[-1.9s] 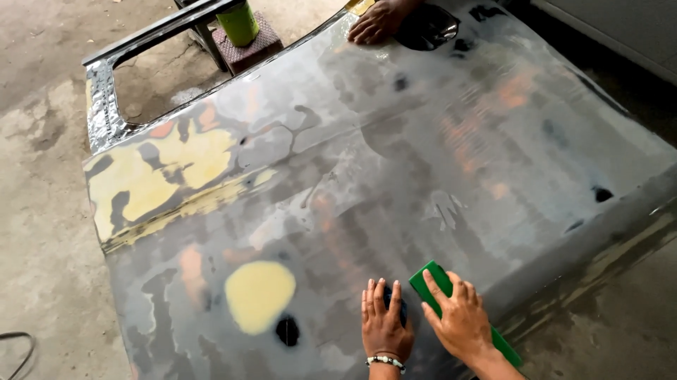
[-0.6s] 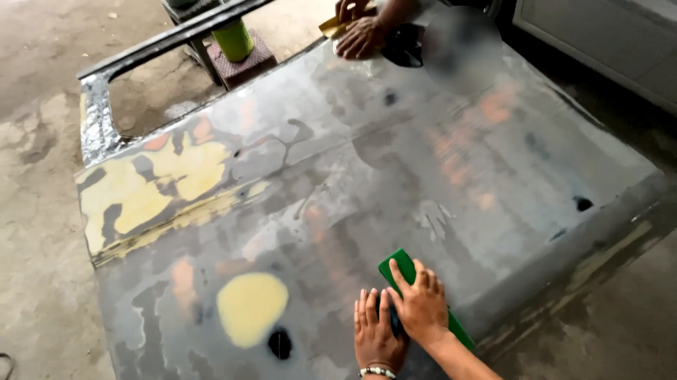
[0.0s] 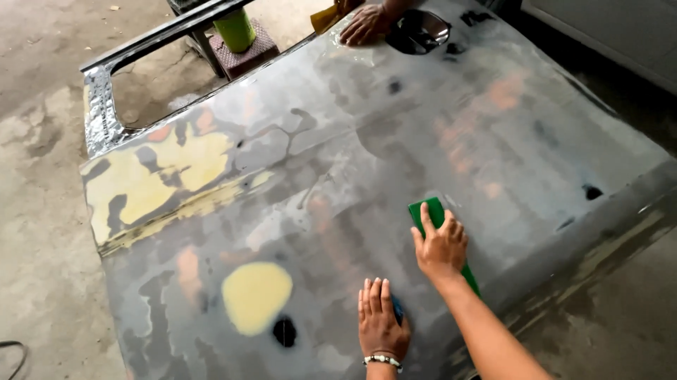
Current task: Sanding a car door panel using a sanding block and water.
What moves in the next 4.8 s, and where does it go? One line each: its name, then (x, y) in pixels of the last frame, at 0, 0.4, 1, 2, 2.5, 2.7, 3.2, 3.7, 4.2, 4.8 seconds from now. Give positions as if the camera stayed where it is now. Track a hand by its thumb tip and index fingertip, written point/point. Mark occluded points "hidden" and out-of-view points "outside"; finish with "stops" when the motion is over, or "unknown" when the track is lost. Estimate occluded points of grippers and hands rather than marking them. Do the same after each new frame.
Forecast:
green sanding block with sandpaper: (443, 248) (459, 266) (451, 318) (487, 305) (491, 306) (441, 345) (467, 314) (462, 285) (428, 299) (452, 262)
right hand: (410, 237)/(419, 212) (424, 254)/(434, 229) (426, 290)/(438, 261) (457, 280)/(476, 257) (454, 281)/(474, 259) (414, 314)/(428, 286) (434, 288)/(449, 262) (430, 259)/(444, 234) (399, 276)/(405, 248) (415, 248)/(424, 221)

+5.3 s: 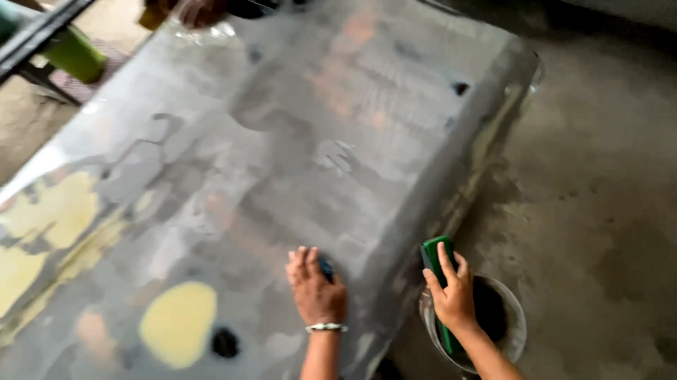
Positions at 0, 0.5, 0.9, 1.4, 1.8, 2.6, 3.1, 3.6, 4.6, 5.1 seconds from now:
green sanding block with sandpaper: (447, 293) (441, 307) (424, 298) (444, 295) (453, 283) (417, 179) (448, 132) (442, 117) (414, 102) (418, 105)
blue rag: (320, 271) (415, 330) (397, 270) (412, 264) (455, 302) (329, 211) (408, 152) (400, 144) (428, 153) (417, 163)
left hand: (329, 272)/(311, 250) (419, 328)/(412, 300) (410, 268)/(400, 254) (420, 272)/(415, 268) (465, 296)/(454, 288) (348, 204)/(325, 192) (424, 150)/(406, 134) (416, 140)/(398, 129) (432, 141)/(415, 144) (423, 147)/(408, 151)
right hand: (426, 274)/(439, 245) (428, 269)/(429, 264) (410, 255)/(417, 250) (434, 262)/(425, 262) (459, 281)/(452, 267) (385, 180)/(382, 154) (420, 136)/(411, 113) (421, 133)/(405, 112) (407, 127)/(382, 118) (413, 126)/(391, 118)

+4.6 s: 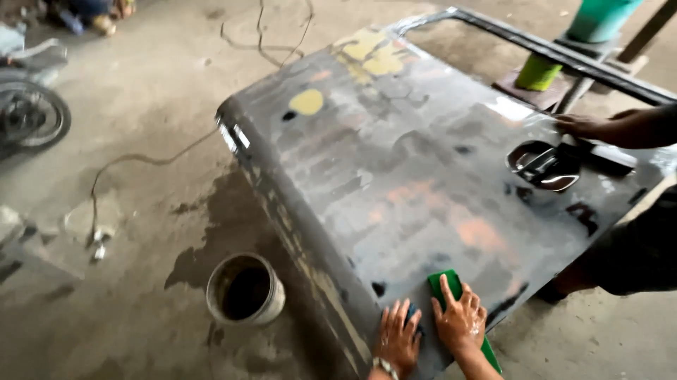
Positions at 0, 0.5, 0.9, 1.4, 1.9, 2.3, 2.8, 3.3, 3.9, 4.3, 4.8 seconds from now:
green sanding block with sandpaper: (464, 322) (462, 328) (464, 326) (500, 276) (456, 295) (442, 301) (446, 298) (447, 278) (452, 272) (472, 267) (468, 284)
blue rag: (405, 320) (398, 307) (401, 283) (436, 295) (388, 303) (389, 308) (387, 310) (389, 310) (388, 311) (392, 309) (393, 316)
left hand: (418, 331)/(417, 309) (417, 324)/(411, 299) (415, 295)/(409, 274) (443, 299)/(432, 278) (405, 306)/(379, 291) (405, 313)/(386, 296) (404, 317)/(384, 299) (407, 319)/(385, 298) (407, 320)/(386, 299) (407, 317)/(388, 301) (408, 324)/(388, 304)
right hand: (435, 303)/(446, 277) (438, 315)/(448, 289) (442, 318)/(450, 290) (469, 269)/(472, 242) (432, 300)/(420, 271) (424, 312)/(408, 285) (427, 301)/(416, 275) (424, 283)/(414, 260) (428, 278)/(416, 258) (443, 267)/(437, 243) (439, 284)/(433, 257)

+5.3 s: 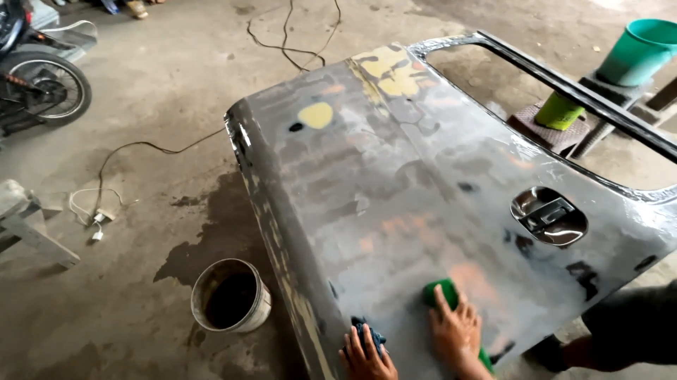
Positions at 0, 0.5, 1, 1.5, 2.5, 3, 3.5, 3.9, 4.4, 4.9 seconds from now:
green sanding block with sandpaper: (456, 325) (436, 339) (480, 322) (472, 328) outside (456, 368) (499, 336) (510, 327) (505, 323) (520, 335)
blue rag: (366, 336) (364, 331) (363, 330) (366, 330) (369, 335) (372, 340) (419, 331) (482, 295) (499, 275) (499, 275)
left hand: (382, 345)/(365, 327) (380, 343)/(364, 324) (376, 340)/(362, 320) (376, 340)/(362, 321) (377, 341)/(365, 321) (383, 348)/(371, 324) (414, 333)/(407, 316) (472, 286)/(459, 280) (476, 338)/(450, 316) (468, 341)/(430, 321)
right hand: (432, 318)/(436, 291) (410, 332)/(415, 302) (453, 304)/(465, 283) (445, 319)/(452, 293) (399, 373)/(403, 343) (434, 367)/(435, 334) (477, 338)/(480, 307) (488, 337)/(485, 307) (491, 336)/(482, 302) (497, 338)/(488, 304)

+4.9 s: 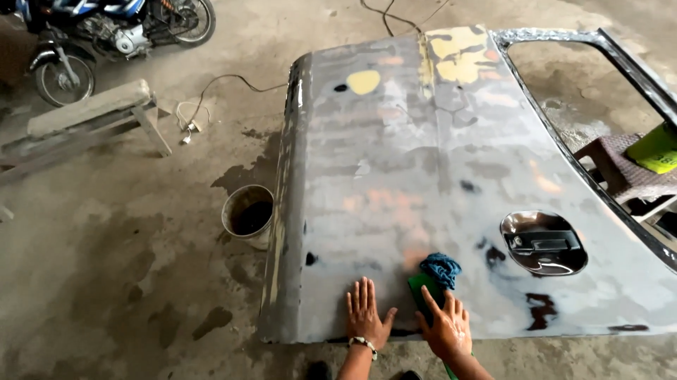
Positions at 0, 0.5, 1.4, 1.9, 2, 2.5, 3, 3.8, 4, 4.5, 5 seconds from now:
green sanding block with sandpaper: (440, 321) (439, 322) (428, 329) (431, 313) (437, 308) (442, 303) stops
left hand: (394, 308)/(367, 279) (330, 303)/(304, 283) (331, 299)/(314, 274) (415, 309)/(408, 282) (417, 307)/(409, 278) (351, 294)/(335, 268) (407, 296)/(392, 267) (383, 296)/(366, 265) (368, 289)/(354, 261) (371, 301)/(353, 269) (315, 291)/(297, 267)
right hand: (418, 315)/(424, 284) (421, 313)/(426, 285) (410, 315)/(421, 290) (416, 299)/(428, 275) (419, 296)/(429, 272) (424, 292)/(432, 268) stops

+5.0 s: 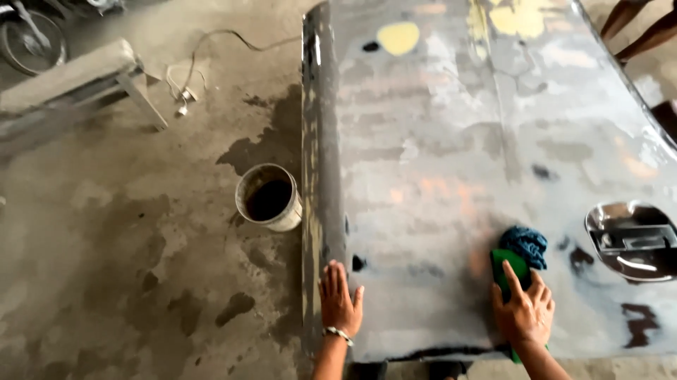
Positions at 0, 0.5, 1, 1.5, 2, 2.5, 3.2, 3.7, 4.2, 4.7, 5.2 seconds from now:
green sanding block with sandpaper: (520, 302) (519, 300) (520, 296) (517, 302) (435, 340) (424, 348) (435, 351) (439, 341) (433, 339) stops
left hand: (366, 289)/(343, 263) (410, 314)/(389, 280) (336, 315)/(315, 292) (395, 325)/(369, 292) (389, 325)/(369, 297) (386, 328)/(372, 302) (388, 334)/(380, 308) (405, 357)/(397, 321) (411, 340)/(397, 326) (405, 333)/(402, 337) (409, 336)/(404, 339)
right hand: (494, 287)/(507, 260) (492, 286)/(506, 260) (493, 286)/(508, 260) (489, 293)/(505, 266) (417, 331)/(417, 303) (417, 371)/(415, 335) outside/(445, 334) (456, 370)/(450, 344) outside/(443, 336) outside/(442, 336) outside/(444, 336)

